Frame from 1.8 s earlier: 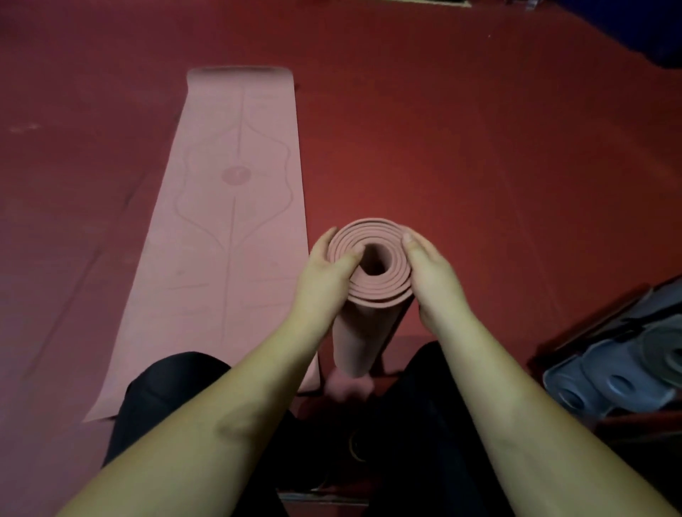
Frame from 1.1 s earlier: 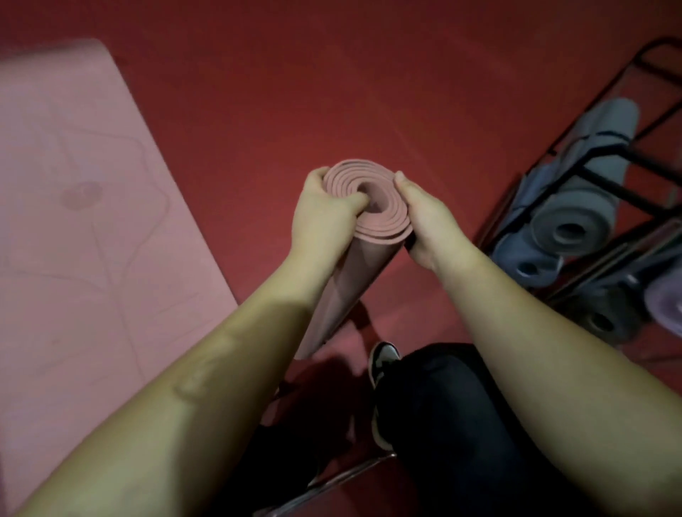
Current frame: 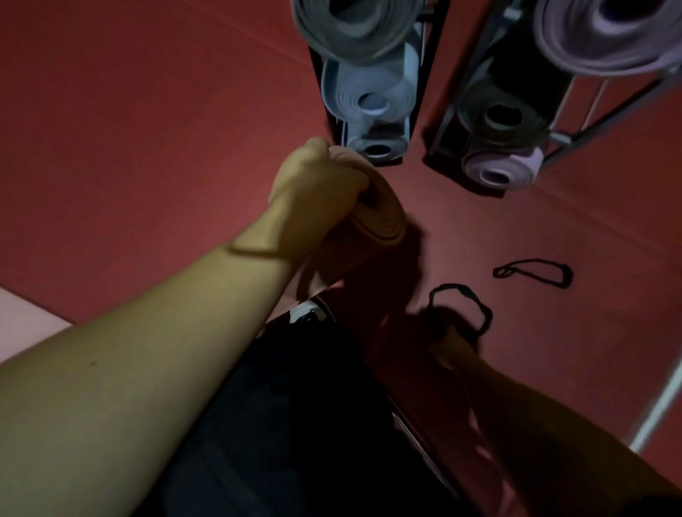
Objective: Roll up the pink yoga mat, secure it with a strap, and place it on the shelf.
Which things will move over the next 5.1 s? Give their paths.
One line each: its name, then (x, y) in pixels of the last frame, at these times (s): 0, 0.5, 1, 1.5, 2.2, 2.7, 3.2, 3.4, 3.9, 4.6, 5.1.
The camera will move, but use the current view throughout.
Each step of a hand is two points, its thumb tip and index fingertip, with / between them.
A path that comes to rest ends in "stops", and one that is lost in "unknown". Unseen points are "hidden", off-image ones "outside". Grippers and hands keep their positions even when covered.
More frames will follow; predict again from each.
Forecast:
pink yoga mat: (346, 243) (319, 248) (103, 378) outside outside outside outside outside outside outside outside
black elastic strap: (460, 309) (437, 282) (211, 185) hidden outside outside outside outside outside outside outside
left hand: (353, 174)/(341, 165) (341, 172)/(320, 157) (72, 288)/(42, 204) outside outside outside outside outside outside outside outside

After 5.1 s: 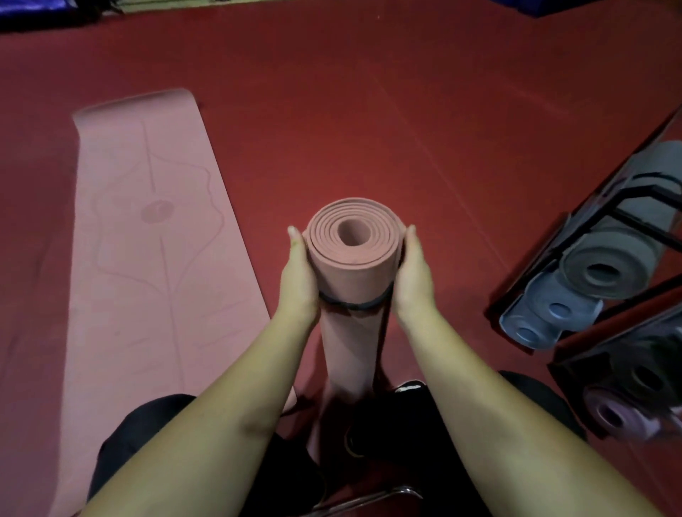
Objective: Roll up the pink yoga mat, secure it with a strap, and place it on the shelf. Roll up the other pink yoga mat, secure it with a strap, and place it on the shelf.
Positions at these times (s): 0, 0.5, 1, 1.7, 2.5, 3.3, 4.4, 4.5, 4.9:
pink yoga mat: (353, 298) (349, 282) (355, 268) (356, 258) (354, 218) outside outside outside outside
black elastic strap: (354, 306) (350, 302) (354, 299) (352, 304) (357, 161) outside outside outside outside
left hand: (296, 224)/(326, 233) (299, 228)/(324, 235) (312, 248)/(326, 257) (323, 273)/(332, 282) (342, 217)/(325, 225) outside outside outside outside
right hand: (411, 230)/(392, 228) (405, 248)/(388, 240) (394, 266)/(383, 262) (385, 286)/(369, 291) (356, 228)/(370, 235) outside outside outside outside

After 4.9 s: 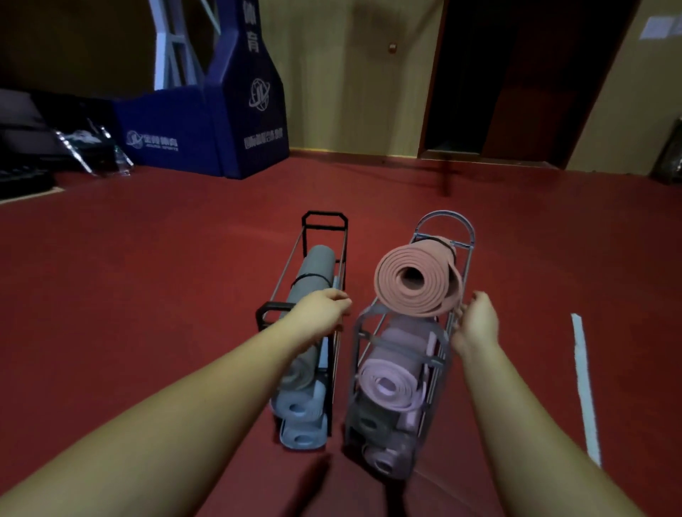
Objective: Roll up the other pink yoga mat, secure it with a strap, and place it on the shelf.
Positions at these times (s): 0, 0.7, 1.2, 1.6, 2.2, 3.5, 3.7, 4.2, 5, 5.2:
left hand: (348, 302)/(351, 304) outside outside outside outside unknown
right hand: (468, 294)/(458, 290) outside outside outside outside outside outside outside outside outside

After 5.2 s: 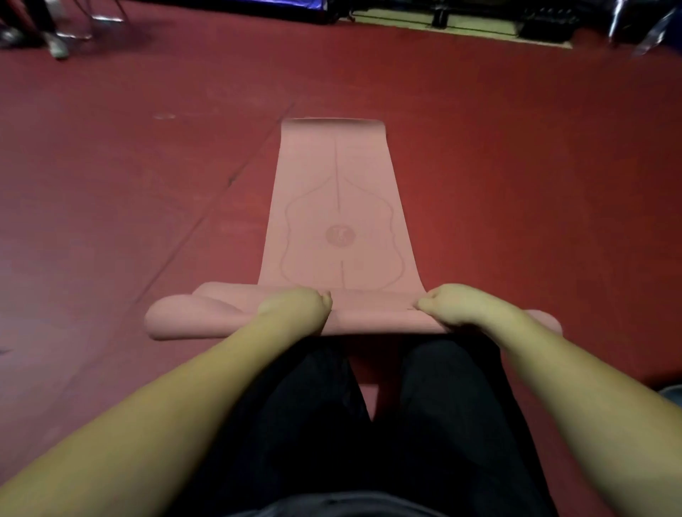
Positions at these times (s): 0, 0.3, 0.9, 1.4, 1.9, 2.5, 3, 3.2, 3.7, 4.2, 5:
left hand: (313, 300)/(316, 288) (316, 300)/(306, 307) (266, 307)/(253, 324) (269, 306)/(259, 299) (261, 289)/(251, 294) (266, 301)/(269, 275) (281, 307)/(263, 325) (282, 283)/(269, 310) (281, 268)/(275, 265) (289, 250)/(269, 268) (287, 297)/(271, 316)
right hand: (415, 302)/(430, 310) (411, 306)/(423, 320) (404, 299)/(416, 306) (466, 302)/(483, 322) (456, 300)/(475, 313) (435, 289)/(452, 307) (431, 282)/(451, 301) (449, 268)/(470, 303) (444, 276)/(456, 301) (444, 269)/(460, 282) (430, 288)/(441, 298)

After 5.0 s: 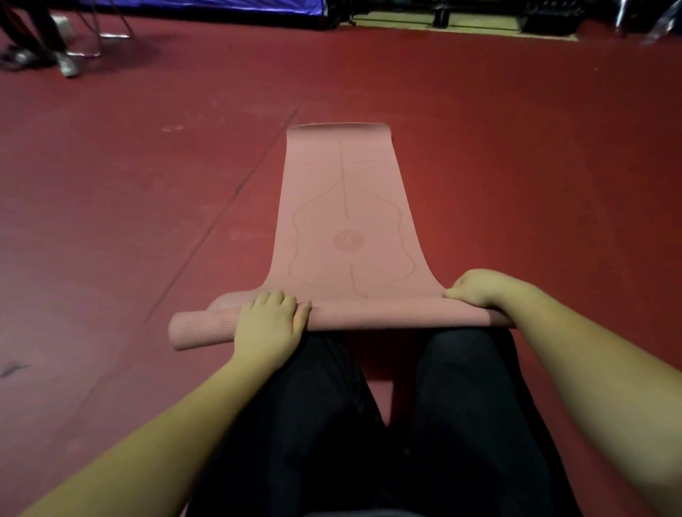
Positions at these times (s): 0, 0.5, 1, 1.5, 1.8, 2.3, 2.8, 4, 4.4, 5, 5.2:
pink yoga mat with line pattern: (348, 250) (348, 247) (346, 251) (346, 253) (347, 250) (347, 250) (347, 258) (350, 253) (357, 262) stops
left hand: (302, 309)/(285, 328) (305, 272)/(292, 292) (299, 289)/(289, 296) (310, 296)/(291, 316) (312, 275)/(297, 299) (308, 268)/(293, 285) (305, 281)/(290, 295) (322, 286)/(296, 299) (327, 276)/(303, 302) (322, 273)/(305, 285) (325, 269)/(307, 290)
right hand: (445, 295)/(457, 305) (447, 290)/(465, 306) (446, 285)/(469, 293) (440, 285)/(458, 287) (450, 283)/(466, 296) (450, 274)/(464, 296) (442, 287)/(459, 289) (432, 274)/(450, 294) (444, 283)/(461, 280) (434, 291)/(458, 302) (433, 290)/(457, 301)

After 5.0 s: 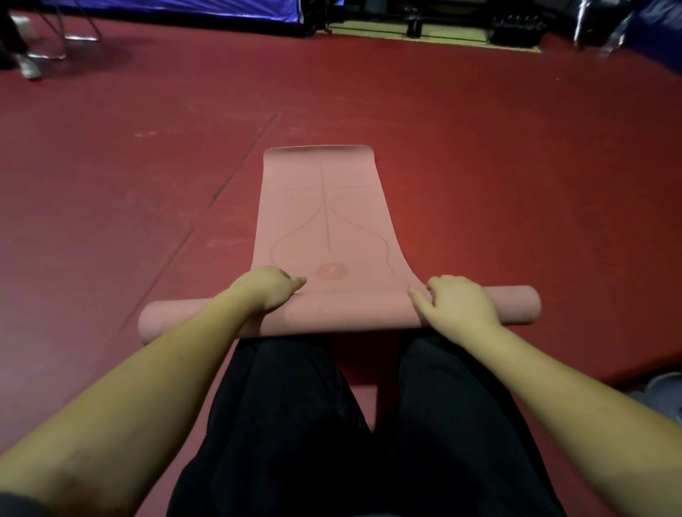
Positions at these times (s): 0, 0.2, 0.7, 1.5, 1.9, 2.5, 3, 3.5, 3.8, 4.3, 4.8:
left hand: (302, 277)/(286, 289) (306, 273)/(287, 294) (301, 291)/(279, 308) (305, 274)/(281, 294) (311, 274)/(291, 281) (309, 288)/(289, 303) (317, 274)/(294, 290) (312, 272)/(294, 277) (297, 249)/(285, 275) (299, 277)/(285, 295) (314, 265)/(292, 284)
right hand: (413, 291)/(436, 301) (412, 290)/(435, 300) (407, 272)/(427, 290) (417, 272)/(433, 293) (414, 289)/(434, 304) (406, 270)/(427, 284) (415, 279)/(428, 280) (413, 289)/(428, 300) (408, 279)/(426, 291) (403, 266)/(423, 277) (409, 277)/(424, 278)

